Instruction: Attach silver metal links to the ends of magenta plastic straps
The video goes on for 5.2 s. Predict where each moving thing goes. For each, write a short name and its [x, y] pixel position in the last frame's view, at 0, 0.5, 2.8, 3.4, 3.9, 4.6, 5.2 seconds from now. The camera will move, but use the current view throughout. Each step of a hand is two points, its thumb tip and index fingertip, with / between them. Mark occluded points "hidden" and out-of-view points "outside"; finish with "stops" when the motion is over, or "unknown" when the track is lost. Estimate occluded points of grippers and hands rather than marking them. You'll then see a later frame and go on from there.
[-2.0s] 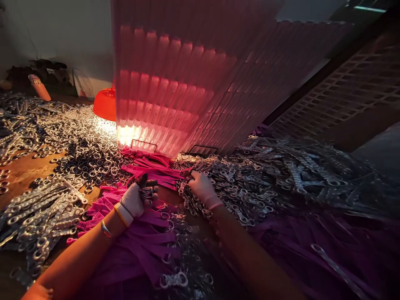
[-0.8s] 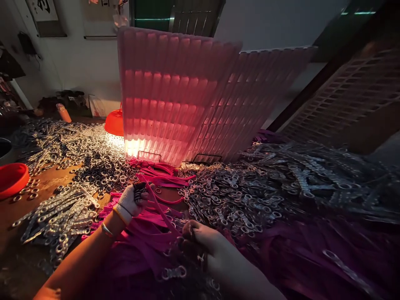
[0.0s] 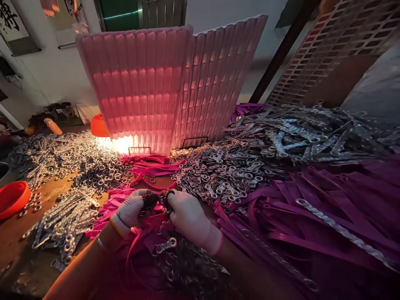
magenta plastic strap: hidden hidden [125, 274] [133, 262] [127, 249] [134, 241] hidden
magenta plastic strap: hidden hidden hidden hidden hidden [157, 180] [165, 205]
silver metal link: hidden hidden [160, 215] [170, 206] [167, 202] hidden hidden
left hand: [158, 198]/[155, 204] [168, 207]/[168, 211] [168, 207]/[170, 212] [167, 216]/[170, 214] [166, 203]/[164, 208] [142, 177]/[152, 181] [151, 195]/[154, 196]
right hand: [176, 207]/[168, 205] [182, 214]/[173, 211] [173, 214]/[161, 203] [180, 213]/[172, 216] [179, 218]/[175, 217] [172, 184]/[170, 186] [181, 209]/[180, 224]

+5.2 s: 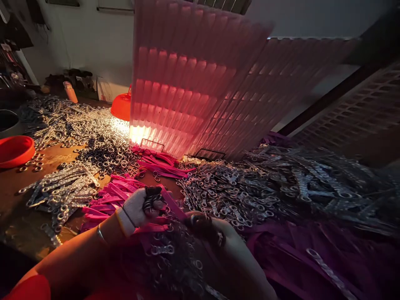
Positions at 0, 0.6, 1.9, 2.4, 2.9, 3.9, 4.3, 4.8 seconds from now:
magenta plastic strap: [174, 206] [131, 236] [124, 258] [122, 262] [131, 231] hidden hidden hidden
magenta plastic strap: hidden hidden hidden hidden hidden [129, 251] [129, 256] [123, 233]
silver metal link: hidden [178, 219] [171, 218] [167, 236] hidden hidden hidden hidden
left hand: [159, 190]/[163, 192] [155, 195]/[155, 202] [174, 227]/[174, 234] [162, 245]/[156, 252] [137, 179]/[143, 181] [173, 212]/[173, 216] [168, 210]/[169, 213] [175, 195]/[172, 197]
right hand: [196, 218]/[187, 230] [174, 248]/[160, 233] [189, 237]/[175, 227] [178, 250]/[173, 252] [208, 216]/[204, 211] [179, 215]/[168, 198] [178, 217]/[169, 212] [176, 207]/[171, 208]

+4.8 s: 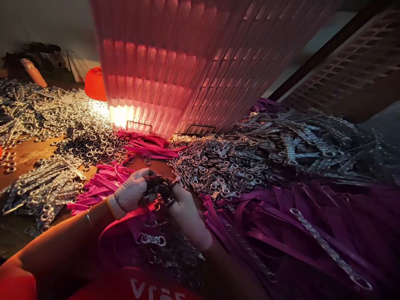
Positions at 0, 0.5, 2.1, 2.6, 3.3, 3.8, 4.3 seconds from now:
magenta plastic strap: [111, 227] [123, 219] hidden hidden hidden hidden hidden
magenta plastic strap: hidden hidden [113, 251] [116, 242] [119, 233] [117, 231] [118, 228]
left hand: [162, 179]/[159, 182] [154, 170]/[157, 169] [154, 196]/[147, 203] unknown
right hand: [164, 191]/[159, 192] [174, 160]/[174, 158] [164, 196]/[159, 193] unknown

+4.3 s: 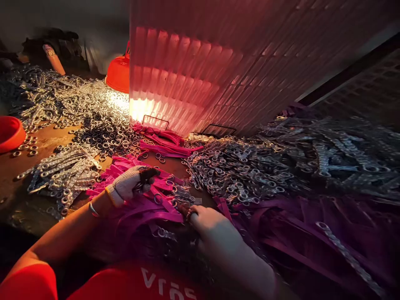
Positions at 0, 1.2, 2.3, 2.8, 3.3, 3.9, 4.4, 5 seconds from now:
magenta plastic strap: hidden [140, 241] [140, 210] hidden hidden hidden hidden hidden
magenta plastic strap: hidden hidden hidden [181, 147] [165, 212] [147, 245] [141, 234] [140, 237]
silver metal link: hidden hidden hidden [192, 160] [185, 171] [175, 187] [174, 187] [170, 194]
left hand: [154, 171]/[157, 175] [170, 197]/[169, 202] [184, 161]/[182, 164] [171, 160]/[178, 162] [155, 158]/[161, 156] [173, 186]/[163, 197] [165, 190]/[165, 197] [164, 194]/[156, 204]
right hand: [195, 225]/[186, 221] [180, 201]/[165, 189] [197, 150]/[194, 148] [194, 174]/[187, 174] [173, 259]/[165, 251] [186, 198]/[179, 196] [188, 197]/[177, 192] [175, 204]/[173, 204]

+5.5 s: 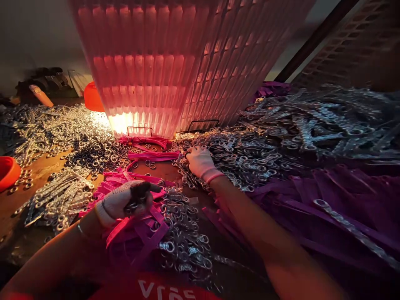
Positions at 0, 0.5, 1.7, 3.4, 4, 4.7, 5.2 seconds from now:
magenta plastic strap: hidden [135, 166] [118, 232] hidden hidden hidden hidden
magenta plastic strap: hidden hidden hidden [147, 237] [119, 256] [142, 261] [128, 241]
silver metal link: hidden [170, 185] [159, 191] hidden hidden hidden hidden
silver metal link: hidden hidden hidden hidden [151, 204] [149, 212] hidden
left hand: [150, 186]/[159, 191] [155, 189]/[164, 185] [156, 193]/[151, 201] [132, 175]/[139, 175] [149, 215]/[144, 222] [146, 217]/[147, 225] [122, 181]/[128, 184]
right hand: [191, 160]/[188, 160] [178, 182]/[165, 172] [166, 201]/[167, 206] [156, 246]/[147, 246] [167, 212]/[160, 213] [157, 218]/[158, 219] [185, 189]/[183, 191]

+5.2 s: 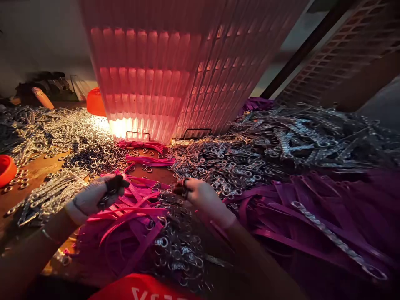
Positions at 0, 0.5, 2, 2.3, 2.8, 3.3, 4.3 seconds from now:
magenta plastic strap: hidden hidden [132, 256] [137, 249] [129, 230] hidden hidden
magenta plastic strap: hidden hidden hidden hidden [143, 161] [135, 169] [126, 260]
silver metal link: hidden hidden [153, 202] [153, 193] hidden hidden hidden
left hand: [121, 180]/[126, 183] [151, 183]/[152, 184] [152, 201]/[151, 208] [151, 198]/[149, 200] [139, 177]/[142, 178] [144, 178]/[144, 183] [153, 214]/[152, 221]
right hand: [179, 190]/[178, 193] [178, 168]/[175, 168] [155, 207]/[142, 194] [163, 202]/[160, 202] [158, 165]/[156, 165] [159, 177]/[156, 179] [170, 216]/[164, 216]

